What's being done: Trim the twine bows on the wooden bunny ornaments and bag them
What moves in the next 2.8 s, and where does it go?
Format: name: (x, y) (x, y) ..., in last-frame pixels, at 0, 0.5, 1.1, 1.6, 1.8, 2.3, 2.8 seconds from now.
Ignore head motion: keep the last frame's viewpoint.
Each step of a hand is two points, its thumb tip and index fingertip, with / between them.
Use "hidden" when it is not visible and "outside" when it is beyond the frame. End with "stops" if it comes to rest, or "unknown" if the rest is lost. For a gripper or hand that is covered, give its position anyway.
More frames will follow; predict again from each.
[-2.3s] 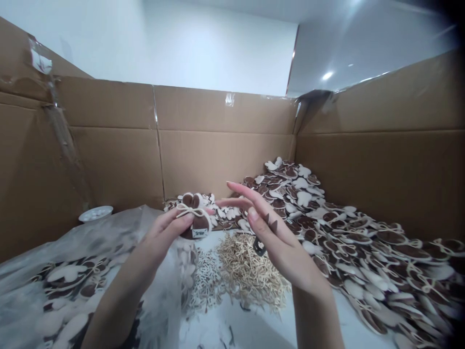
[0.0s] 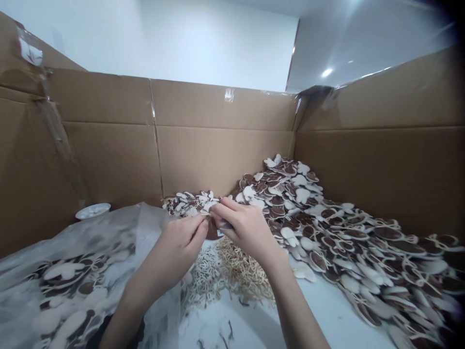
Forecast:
brown and white bunny ornament: (212, 226) (211, 213) (210, 220) (209, 271) (206, 276) (198, 274) (221, 249)
black thread snips: hidden hidden hidden (259, 247) (266, 249) (259, 250) (248, 260)
cream twine bow: (209, 216) hidden hidden hidden (234, 261) (229, 260) (236, 238)
small white Smile label: hidden hidden hidden (205, 296) (203, 300) (191, 295) hidden
left hand: (209, 221)/(211, 241) (208, 225)/(203, 234) (223, 223)/(206, 234) (207, 236)/(228, 261) (203, 231)/(196, 263) (185, 227)/(202, 268) (218, 237)/(216, 286)
right hand: (216, 216)/(219, 224) (202, 221)/(214, 228) (213, 202)/(217, 231) (230, 234)/(239, 275) (236, 234)/(250, 285) (237, 241)/(242, 288) (214, 257)/(228, 275)

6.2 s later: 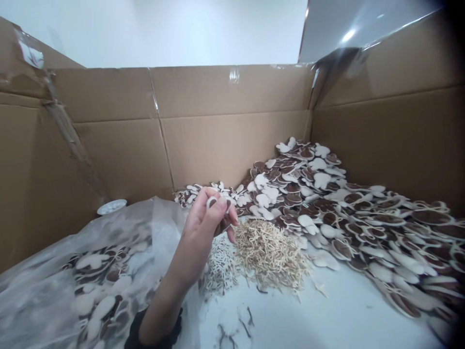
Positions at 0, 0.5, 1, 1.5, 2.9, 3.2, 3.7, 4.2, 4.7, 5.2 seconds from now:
brown and white bunny ornament: (219, 215) (220, 215) (213, 218) (199, 211) (212, 210) (239, 205) (233, 226) (236, 215) (240, 208) (241, 206)
black thread snips: hidden hidden hidden (217, 220) (249, 192) (272, 197) (279, 220) (276, 215) (279, 213) (280, 213)
small white Smile label: hidden hidden hidden hidden (230, 206) (265, 196) hidden hidden hidden hidden
left hand: (228, 195)/(224, 210) (229, 197)/(224, 211) (217, 194)/(227, 218) (191, 185)/(210, 205) (185, 192)/(209, 189) (213, 208)/(220, 221) (213, 230)/(223, 212) (211, 227)/(219, 242) (226, 222)/(229, 210) (228, 221)/(224, 203)

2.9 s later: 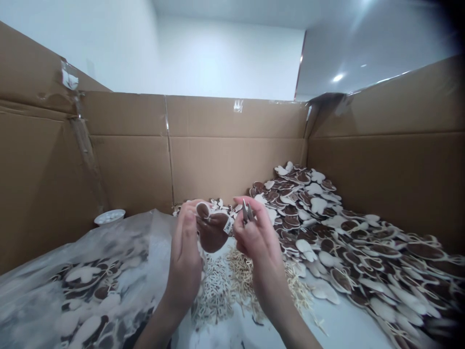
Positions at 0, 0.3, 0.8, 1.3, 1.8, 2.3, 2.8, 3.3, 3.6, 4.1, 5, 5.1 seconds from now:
brown and white bunny ornament: (213, 228) (238, 225) (232, 245) (234, 235) (238, 228) (239, 226) (232, 243) (244, 217) (243, 208) (218, 230) (206, 247) (207, 251)
black thread snips: (247, 214) (267, 221) (272, 242) (270, 238) (273, 236) (273, 236) (265, 243) (271, 216) (276, 224) (254, 237) (246, 257) (251, 263)
small white Smile label: (229, 226) (260, 220) hidden hidden hidden hidden (246, 227) (260, 202) (262, 204) (235, 223) (231, 239) (231, 241)
left hand: (190, 210)/(212, 208) (215, 227)/(220, 239) (213, 248)/(224, 231) (211, 245)/(218, 259) (225, 241)/(228, 230) (226, 240)/(224, 223) (211, 230)/(219, 234) (246, 287)/(245, 311) (226, 300)/(234, 282) (217, 228)/(224, 235) (216, 234)/(210, 268) (216, 236)/(207, 279)
right hand: (234, 220)/(232, 206) (233, 218)/(229, 233) (246, 237)/(240, 239) (258, 236)/(240, 233) (255, 234)/(240, 229) (254, 232)/(240, 226) (238, 232)/(247, 246) (249, 204)/(246, 220) (250, 207)/(254, 212) (225, 225)/(242, 236) (216, 243)/(235, 262) (219, 246)/(239, 268)

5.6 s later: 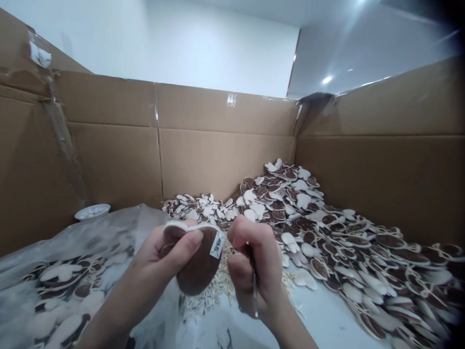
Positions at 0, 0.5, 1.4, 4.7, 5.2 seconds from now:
brown and white bunny ornament: (195, 255) (198, 246) (147, 190) hidden hidden
black thread snips: (253, 274) (233, 276) (289, 236) (218, 277) (222, 239)
small white Smile label: (217, 245) (233, 238) (263, 225) hidden hidden
left hand: (200, 232)/(195, 253) (197, 225)/(202, 245) (144, 190)/(153, 191) unknown
right hand: (218, 250)/(229, 256) (218, 248)/(223, 265) (267, 202)/(269, 232) (209, 281)/(215, 282) (219, 243)/(216, 249)

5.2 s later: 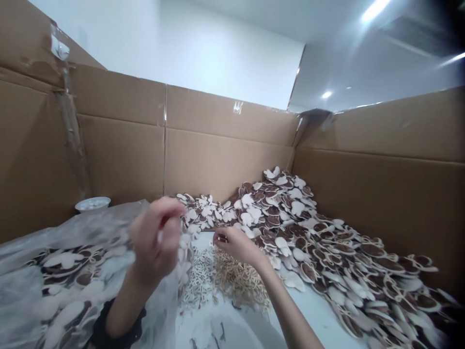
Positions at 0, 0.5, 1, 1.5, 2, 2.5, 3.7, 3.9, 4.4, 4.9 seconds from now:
black thread snips: (222, 238) (223, 222) (226, 221) (233, 226) (240, 228) (246, 232) (261, 245) (256, 243) (260, 240) (254, 242)
small cream twine piece: (215, 242) (213, 219) (212, 216) (217, 213) (225, 213) (228, 216) (236, 227) (237, 230) (230, 224) (220, 223)
left hand: (193, 205)/(195, 209) (208, 213)/(205, 231) (210, 213)/(205, 228) (213, 208)/(217, 214) (218, 216)/(224, 219) (221, 219)/(227, 226) (227, 230)/(235, 233) (228, 232)/(237, 237) (223, 219)/(227, 233) (213, 214)/(211, 230)
right hand: (219, 242)/(216, 247) (218, 223)/(215, 225) (216, 219)/(214, 223) (219, 214)/(215, 225) (224, 215)/(225, 231) (229, 215)/(229, 236) (235, 230)/(243, 250) (233, 231)/(236, 246) (253, 242)/(252, 239) (240, 240)/(241, 222)

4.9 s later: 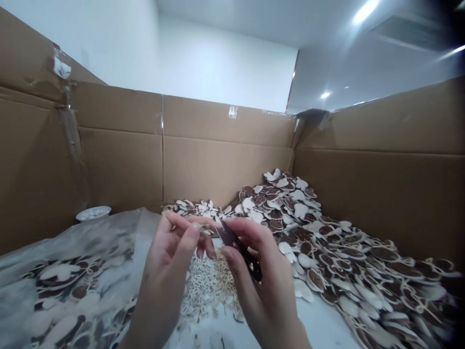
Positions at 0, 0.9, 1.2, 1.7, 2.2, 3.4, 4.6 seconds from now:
small cream twine piece: (206, 230) (212, 235) (213, 234) (216, 235) (214, 235) (211, 231) (215, 239)
left hand: (198, 220)/(196, 238) (210, 237)/(208, 239) (210, 239)/(209, 242) (213, 239)/(211, 243) (209, 236)/(208, 242) (216, 229)/(220, 233) (215, 231)/(217, 225)
right hand: (226, 247)/(225, 228) (219, 261)/(229, 239) (221, 259)/(228, 242) (226, 260)/(230, 249) (243, 256)/(243, 247) (224, 247)/(225, 236) (224, 250)/(227, 238)

